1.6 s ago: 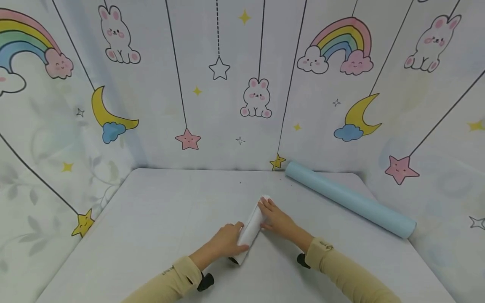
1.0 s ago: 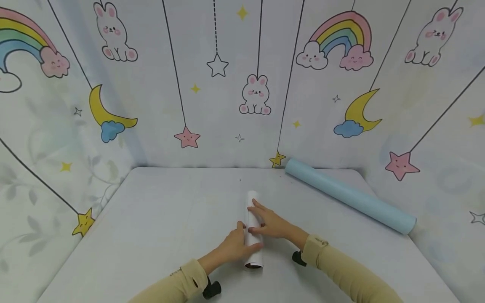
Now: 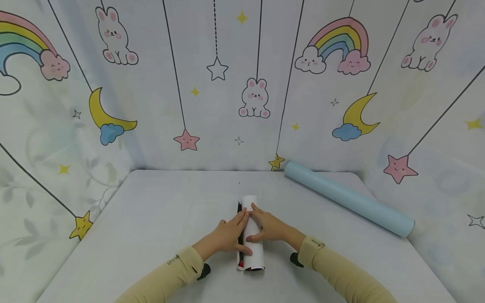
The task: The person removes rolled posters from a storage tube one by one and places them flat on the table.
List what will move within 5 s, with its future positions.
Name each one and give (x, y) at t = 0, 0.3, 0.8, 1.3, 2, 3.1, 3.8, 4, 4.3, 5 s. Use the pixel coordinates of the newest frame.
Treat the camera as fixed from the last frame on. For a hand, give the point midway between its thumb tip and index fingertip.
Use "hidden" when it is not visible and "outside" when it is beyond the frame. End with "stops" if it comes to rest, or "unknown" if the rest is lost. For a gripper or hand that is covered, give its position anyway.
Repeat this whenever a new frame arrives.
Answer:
left hand: (251, 233) (247, 234) (241, 238) (239, 240) (238, 238) (231, 238) (229, 238) (228, 238) (226, 239) (222, 239)
right hand: (247, 226) (246, 228) (245, 232) (238, 240) (246, 238) (249, 239) (251, 238) (252, 239) (252, 239) (259, 238)

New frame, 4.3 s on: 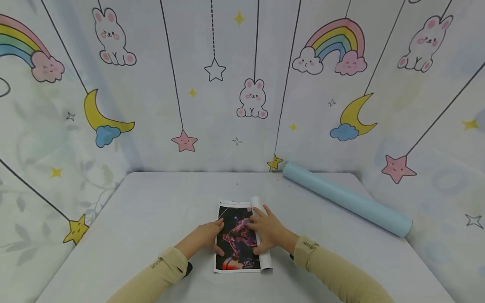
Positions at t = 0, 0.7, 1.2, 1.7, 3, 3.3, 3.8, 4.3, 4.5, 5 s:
right hand: (251, 240) (258, 239) (262, 241) (264, 239) (279, 239) (282, 239) (288, 237) (293, 236) (294, 235) (292, 239)

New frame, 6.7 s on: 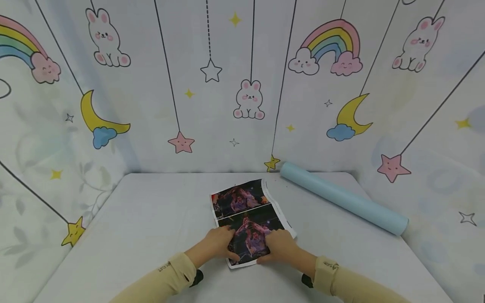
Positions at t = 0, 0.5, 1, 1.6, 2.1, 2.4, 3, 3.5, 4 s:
left hand: (238, 247) (230, 248) (225, 249) (225, 251) (225, 253) (225, 253) (227, 256) stops
right hand: (267, 259) (262, 265) (257, 260) (269, 220) (269, 210) (268, 207) stops

